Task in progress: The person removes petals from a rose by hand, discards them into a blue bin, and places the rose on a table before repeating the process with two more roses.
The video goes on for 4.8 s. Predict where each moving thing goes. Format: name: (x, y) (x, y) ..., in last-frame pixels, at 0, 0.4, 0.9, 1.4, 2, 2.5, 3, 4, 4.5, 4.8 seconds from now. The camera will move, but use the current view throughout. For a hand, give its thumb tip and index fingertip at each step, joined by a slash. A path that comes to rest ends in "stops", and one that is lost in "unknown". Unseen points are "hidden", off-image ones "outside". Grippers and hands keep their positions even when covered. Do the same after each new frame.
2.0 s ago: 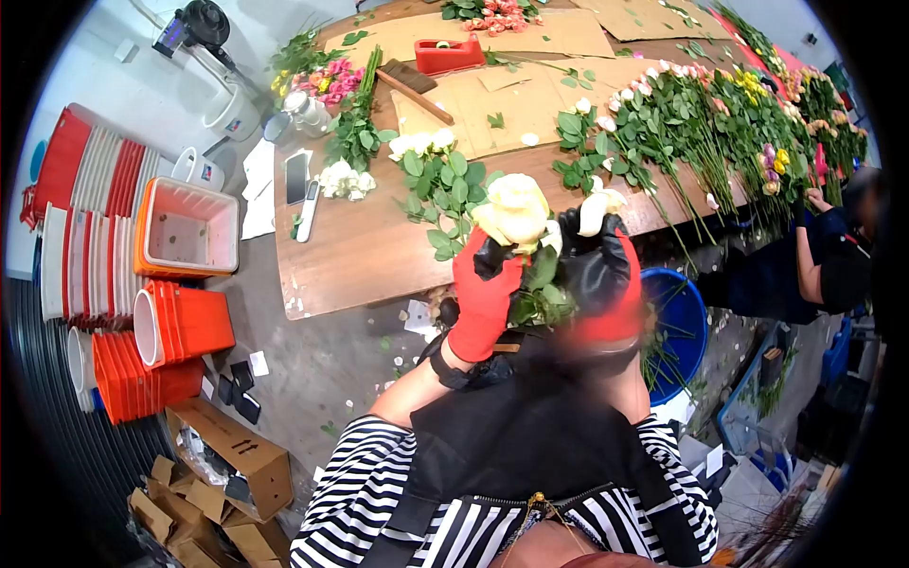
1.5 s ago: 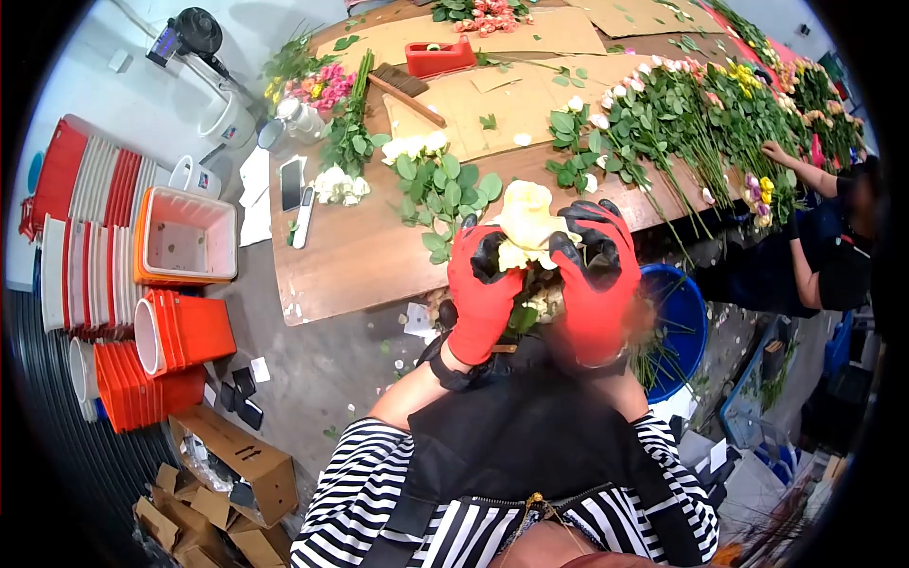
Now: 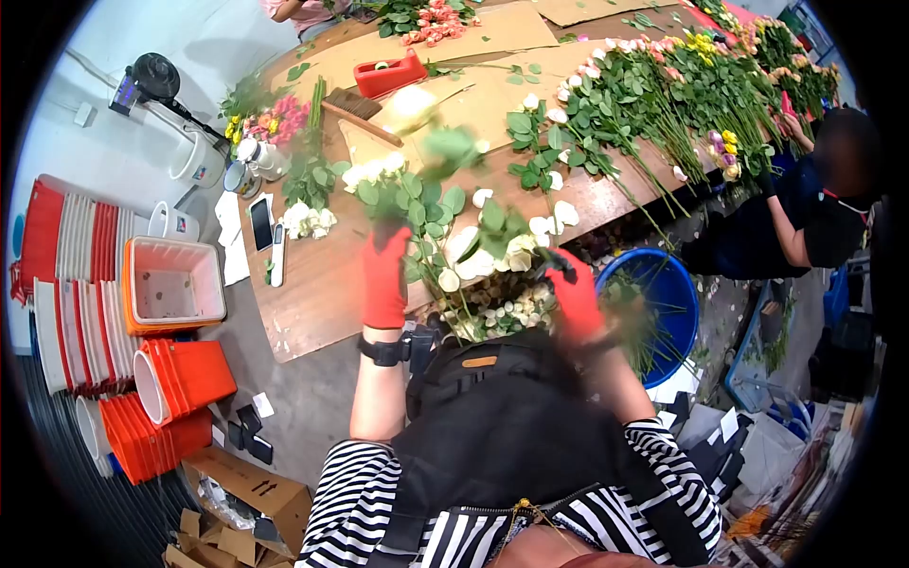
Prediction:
cream rose with leafy stem: (409, 109) (540, 91) (524, 105) stops
cream rose with leafy stem: (392, 162) (392, 162) (442, 102) (373, 140) (482, 223) (490, 229) (478, 239) (464, 236) stops
cream rose with leafy stem: (371, 170) (371, 170) (394, 123) (403, 132) (415, 145) stops
cream rose with leafy stem: (354, 176) (354, 176) (378, 136) (378, 146) (378, 158) stops
left hand: (400, 239)/(396, 223) (450, 313)/(448, 312) (463, 293)/(469, 287) (399, 211)/(402, 187) (482, 273)/(463, 250) (479, 281)/(460, 253) (482, 280)/(460, 254) (474, 269)/(443, 253) (462, 271)/(438, 255) (463, 271)/(443, 252)
right hand: (547, 273)/(546, 251) (546, 221)/(559, 199) (467, 255)/(465, 250) (519, 293)/(515, 277) (527, 289)/(548, 245) (548, 256)/(558, 227) (506, 290)/(519, 240) (516, 279)/(520, 235) (478, 274)/(485, 242) (491, 273)/(498, 246)

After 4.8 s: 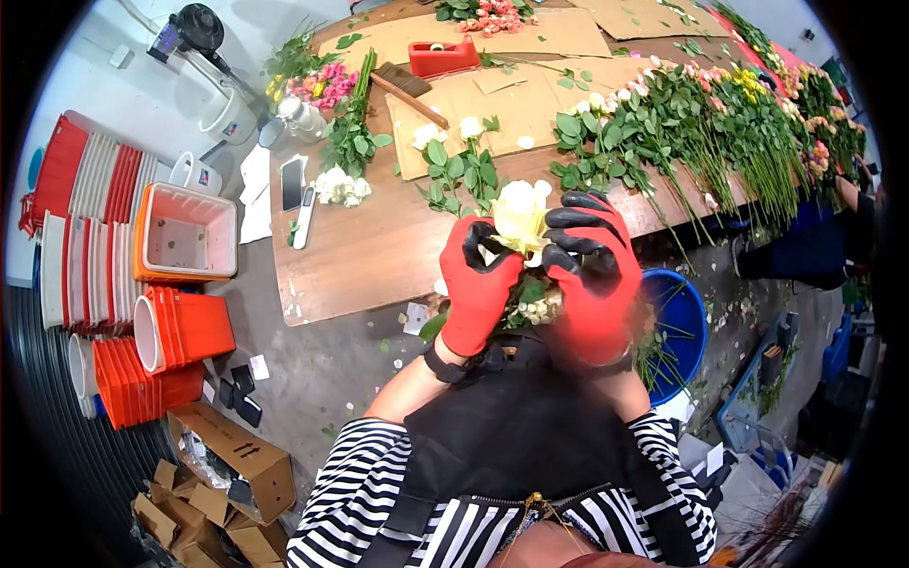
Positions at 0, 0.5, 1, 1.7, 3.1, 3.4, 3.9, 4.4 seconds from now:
cream rose with leafy stem: (520, 219) (526, 220) (506, 213) (509, 232) (590, 108) (583, 111) stops
cream rose with leafy stem: (472, 128) (472, 128) (472, 128) (472, 128) (472, 128) (478, 117) (466, 60) (439, 155)
left hand: (514, 256)/(497, 234) (519, 254)/(497, 237) (507, 249)/(493, 233) (511, 263)/(518, 245) (481, 293)/(485, 293) (501, 270)/(509, 271) (456, 200)/(459, 195) (454, 192)/(466, 178)
right hand: (551, 258)/(563, 233) (550, 255)/(571, 214) (576, 259)/(594, 228) (539, 252)/(556, 218) (585, 239)/(604, 224) (510, 247)/(509, 243) (549, 277)/(544, 255) (565, 316)/(566, 295)

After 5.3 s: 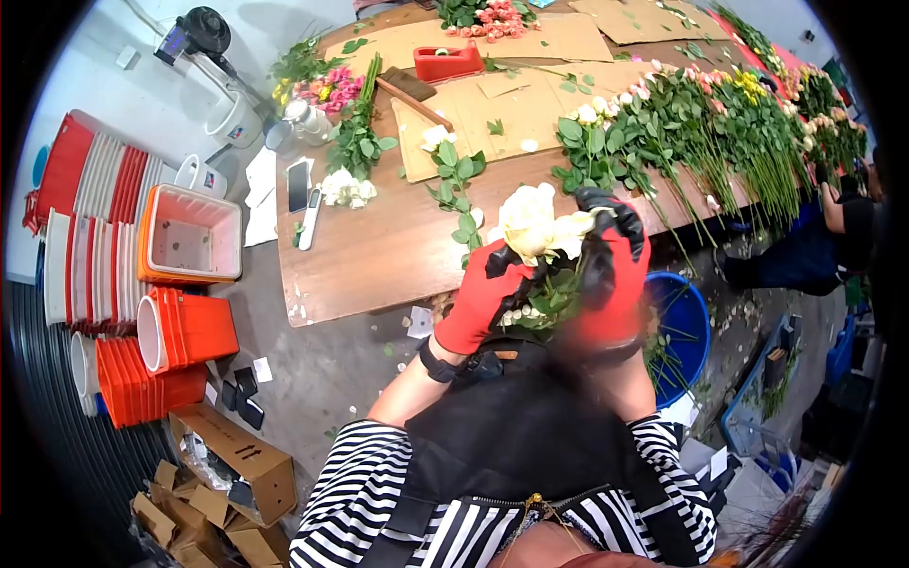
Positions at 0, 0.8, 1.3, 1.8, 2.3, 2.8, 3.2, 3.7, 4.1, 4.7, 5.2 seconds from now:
cream rose with leafy stem: (528, 222) (527, 217) (524, 214) (493, 201) (511, 217) (499, 206) (521, 217) (523, 214) (521, 213) stops
left hand: (521, 268)/(525, 248) (532, 266)/(518, 240) (528, 259)/(502, 229) (512, 245)/(489, 218) (513, 257)/(488, 236) (515, 249)/(504, 235) (518, 253)/(496, 240) (523, 255)/(499, 235) (529, 258)/(512, 233) (511, 262)/(496, 235) (524, 249)/(509, 220)
right hand: (596, 235)/(600, 203) (584, 244)/(592, 217) (555, 245)/(571, 214) (593, 228)/(605, 194) (528, 256)/(553, 215) (575, 248)/(586, 217) (578, 250)/(591, 207) (547, 261)/(565, 239) (563, 272)/(582, 228) (528, 272)/(545, 249) (594, 252)/(613, 224)

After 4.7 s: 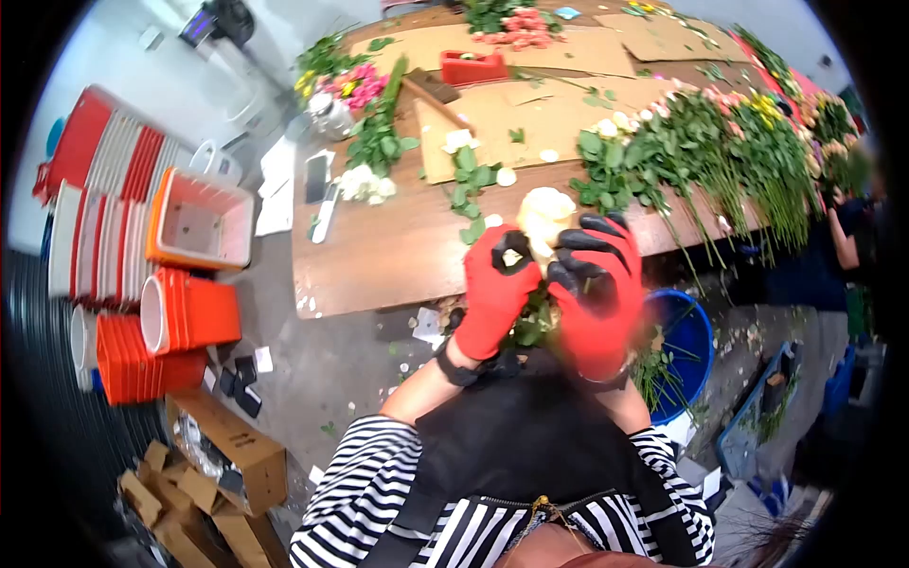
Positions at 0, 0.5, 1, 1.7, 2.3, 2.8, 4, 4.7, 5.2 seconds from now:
cream rose with leafy stem: (545, 216) (532, 218) (558, 223) (527, 212) (589, 251) (567, 237) (563, 236) (554, 241) (436, 173)
left hand: (532, 267)/(520, 239) (545, 256)/(533, 226) (557, 265)/(533, 236) (537, 256)/(536, 235) (569, 291)/(571, 256) (544, 276)/(543, 245) (540, 270)/(540, 244) (542, 274)/(546, 245) (453, 215)/(475, 189)
right hand: (551, 278)/(569, 256) (614, 262)/(634, 236) (588, 259)/(616, 222) (624, 277)/(628, 252) (579, 289)/(600, 229) (595, 268)/(619, 230) (606, 262)/(622, 228) (600, 252)/(613, 230) (580, 303)/(588, 269)

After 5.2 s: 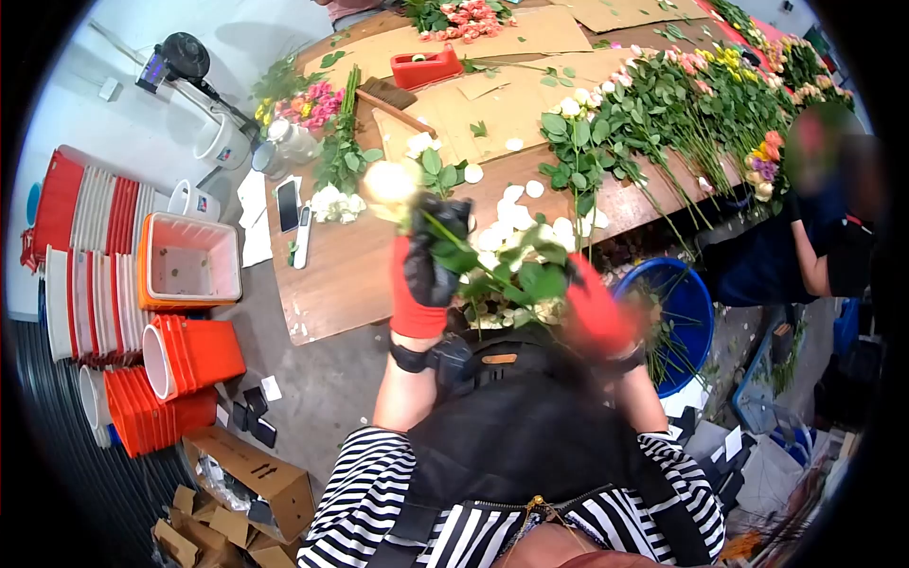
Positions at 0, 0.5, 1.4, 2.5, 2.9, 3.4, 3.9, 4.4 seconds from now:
cream rose with leafy stem: (391, 186) (538, 86) (539, 111) stops
cream rose with leafy stem: (422, 145) (422, 145) (440, 11) (519, 207) (531, 220) (534, 221) (537, 227) (505, 207)
left hand: (408, 230)/(426, 199) (467, 279)/(455, 280) (498, 271)/(502, 255) (507, 254)/(511, 237) (517, 273)/(507, 239) (527, 268)/(511, 236) (536, 275)/(514, 244) (507, 257)/(500, 238)
right hand: (559, 294)/(563, 257) (595, 255)/(602, 234) (528, 244)/(524, 225) (590, 250)/(598, 214) (576, 238)/(582, 208) (548, 276)/(578, 226) (573, 247)/(581, 222) (602, 251)/(607, 229)

